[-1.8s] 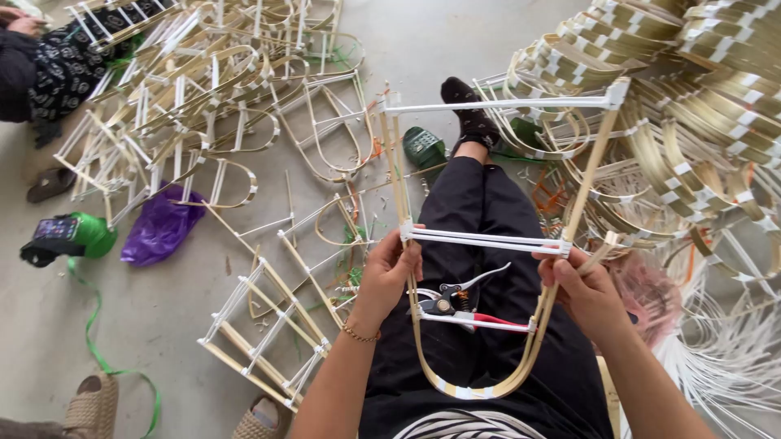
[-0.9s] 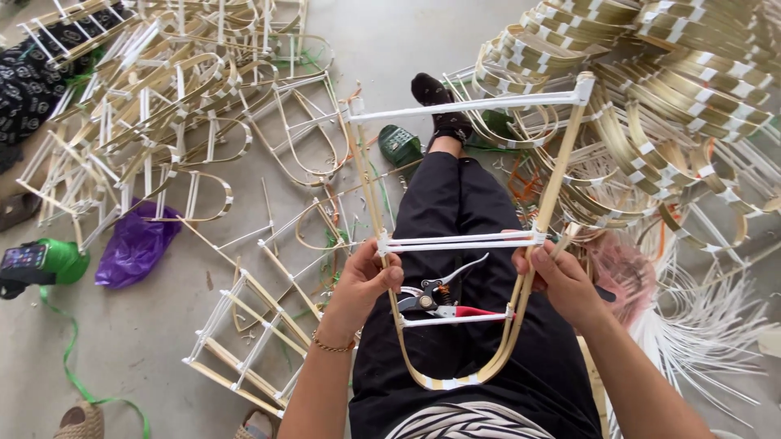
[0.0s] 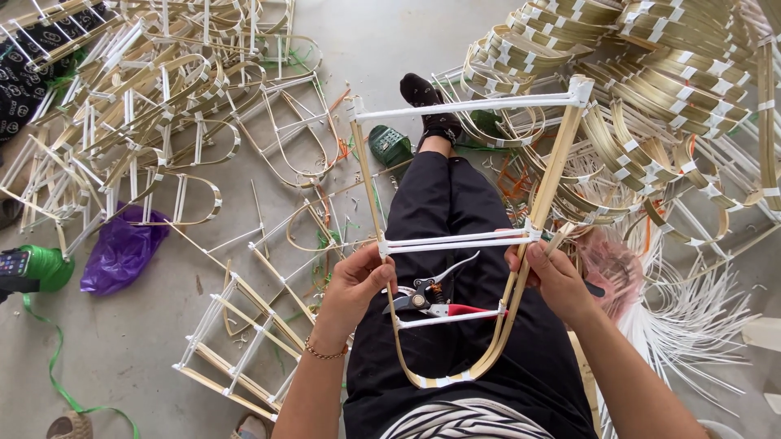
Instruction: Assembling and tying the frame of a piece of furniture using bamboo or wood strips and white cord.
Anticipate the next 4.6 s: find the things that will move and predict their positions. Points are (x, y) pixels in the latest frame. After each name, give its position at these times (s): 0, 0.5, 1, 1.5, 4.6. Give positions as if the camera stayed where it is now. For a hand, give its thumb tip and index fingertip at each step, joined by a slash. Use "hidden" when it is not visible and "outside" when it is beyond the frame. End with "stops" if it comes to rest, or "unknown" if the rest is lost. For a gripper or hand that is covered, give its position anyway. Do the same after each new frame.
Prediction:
U-shaped bamboo frame with white crossbars: (455, 241) (450, 237) (458, 235) (519, 212) (249, 202)
short bamboo stick: (553, 244) (543, 242) (543, 239) (590, 243) (517, 326)
left hand: (390, 268)/(397, 260) (383, 251)/(393, 254) (386, 251)/(395, 241) (416, 282)/(412, 252) (198, 203)/(214, 213)
right hand: (536, 245)/(510, 256) (518, 252)/(495, 251) (523, 247)/(498, 249) (569, 243)/(544, 239) (522, 339)/(527, 350)

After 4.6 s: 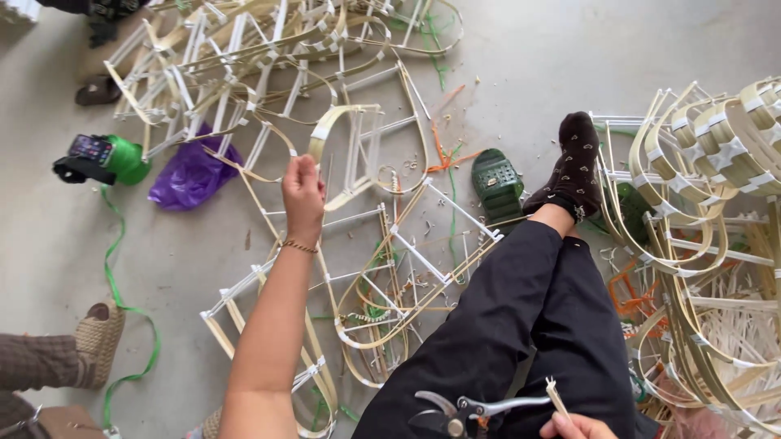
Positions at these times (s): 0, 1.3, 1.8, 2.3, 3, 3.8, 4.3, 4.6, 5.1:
U-shaped bamboo frame with white crossbars: (348, 152) (413, 115) stops
U-shaped bamboo frame with white crossbars: (348, 280) (348, 280) (341, 278) (283, 317) (386, 294) outside outside outside outside
short bamboo stick: (556, 400) (598, 370) (601, 363) (596, 360) (628, 359) (694, 422) (719, 437) outside outside
left hand: (308, 156)/(318, 170) (376, 347)/(361, 338) (376, 333)/(377, 337) (320, 323)/(331, 330) (299, 326)/(318, 338) (433, 351)/(444, 381) (458, 336)/(468, 366) (465, 331)/(481, 367) (491, 335)/(505, 326)
right hand: (556, 417)/(555, 428) (597, 385)/(583, 399) (600, 377)/(584, 389) (592, 374)/(579, 385) (613, 372)/(590, 355) (658, 419)/(619, 373) (682, 434)/(647, 384) outside outside

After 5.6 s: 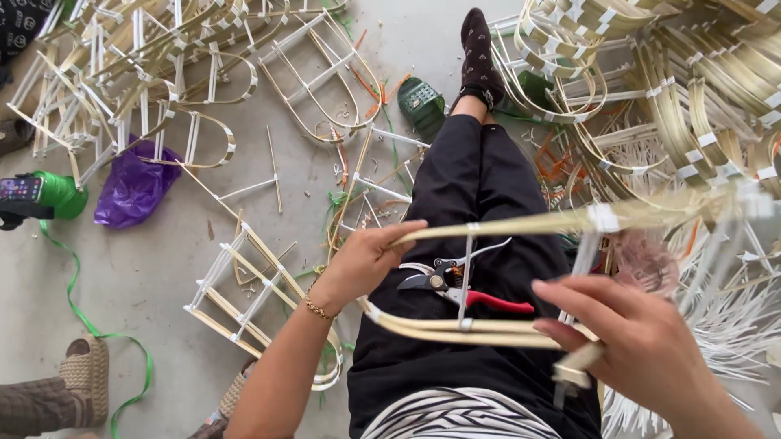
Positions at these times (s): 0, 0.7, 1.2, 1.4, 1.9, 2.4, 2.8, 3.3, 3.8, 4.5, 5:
U-shaped bamboo frame with white crossbars: (586, 268) (573, 344) (567, 337) (565, 315) (536, 247) (530, 242) (555, 309) (555, 316) (561, 318) (570, 330) (568, 329)
short bamboo stick: (577, 362) (516, 330) (513, 305) (505, 288) (487, 335) (475, 324) (478, 385) (484, 323) (477, 323) (463, 329) (463, 334)
left hand: (409, 241)/(423, 217) (433, 282)/(457, 256) (462, 280)/(471, 268) (451, 261)/(462, 252) (424, 213)/(438, 202) (419, 224)/(433, 215) (434, 262)/(449, 252) (442, 273)/(458, 258) (456, 280)/(468, 261) (446, 296)/(465, 287) (460, 310)/(467, 299)
right hand: (541, 337)/(537, 294) (546, 313)/(485, 287) (534, 295)/(480, 272) (522, 289)/(477, 259) (476, 324)/(476, 306) (472, 304)/(478, 301) (488, 380)/(478, 364) (481, 333)/(473, 319) (481, 318)/(471, 320) (465, 330)/(463, 328) (463, 332)/(465, 331)

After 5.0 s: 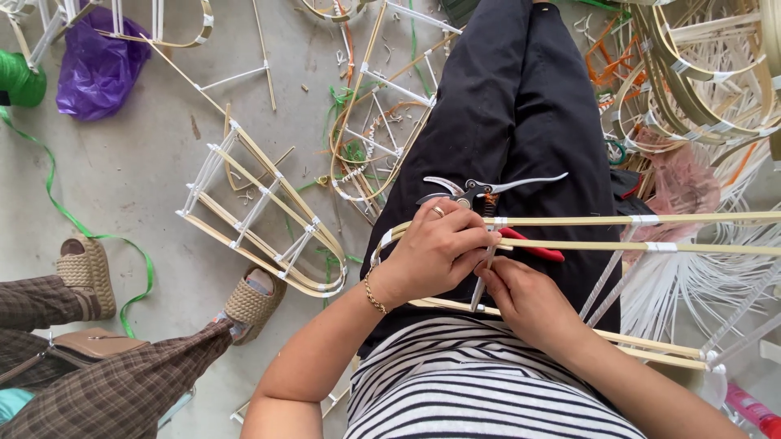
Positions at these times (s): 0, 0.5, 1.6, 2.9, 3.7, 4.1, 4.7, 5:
U-shaped bamboo frame with white crossbars: (610, 280) (611, 280) (612, 284) (542, 271) (581, 280) (613, 283) (593, 273) (596, 274)
short bamboo stick: (482, 278) (478, 290) (486, 277) (456, 271) (481, 278) (492, 289) (481, 277) (482, 276)
left hand: (485, 255)/(495, 242) (499, 247)/(490, 245) (480, 246)/(497, 236) (446, 236)/(454, 226) (474, 234)/(480, 226) (486, 235)/(493, 229) (476, 238)/(488, 227) (478, 239)/(488, 227)
right hand: (483, 276)/(485, 274) (482, 277)/(490, 274) (504, 248)/(507, 236) (635, 304)/(647, 307) (715, 393)/(708, 382) unknown

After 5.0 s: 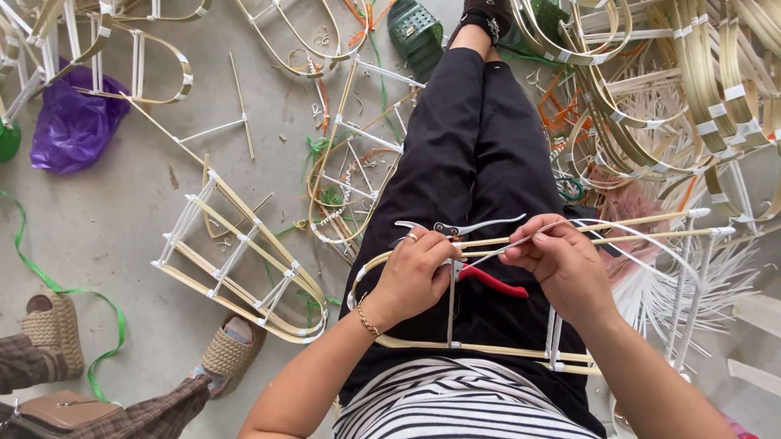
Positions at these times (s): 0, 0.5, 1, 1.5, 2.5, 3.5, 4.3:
white binding strip: (610, 227) (676, 312) (691, 342) (649, 317) (621, 273) (553, 179) (558, 177)
right hand: (540, 234)/(529, 231) (572, 306)/(584, 320) outside (495, 294)/(490, 283) (467, 265)/(465, 253) (448, 230)/(450, 212) (478, 273)/(472, 256)

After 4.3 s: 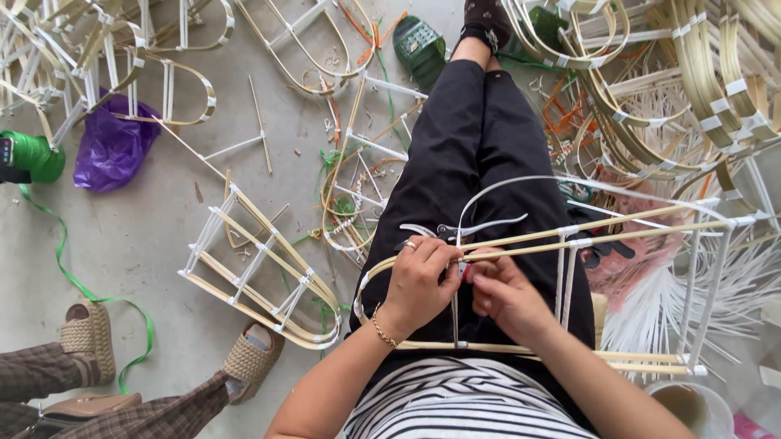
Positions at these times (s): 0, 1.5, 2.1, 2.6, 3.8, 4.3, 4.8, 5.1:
white binding strip: (555, 178) (560, 249) (525, 333) (452, 150) (474, 156) (472, 150) (475, 152) (390, 201)
right hand: (481, 275)/(475, 259) (462, 290)/(468, 299) (567, 368)/(569, 366) (460, 264)/(461, 245) (463, 217)/(471, 230) (461, 219)/(471, 231) (467, 246)/(471, 240) (488, 296)/(462, 291)

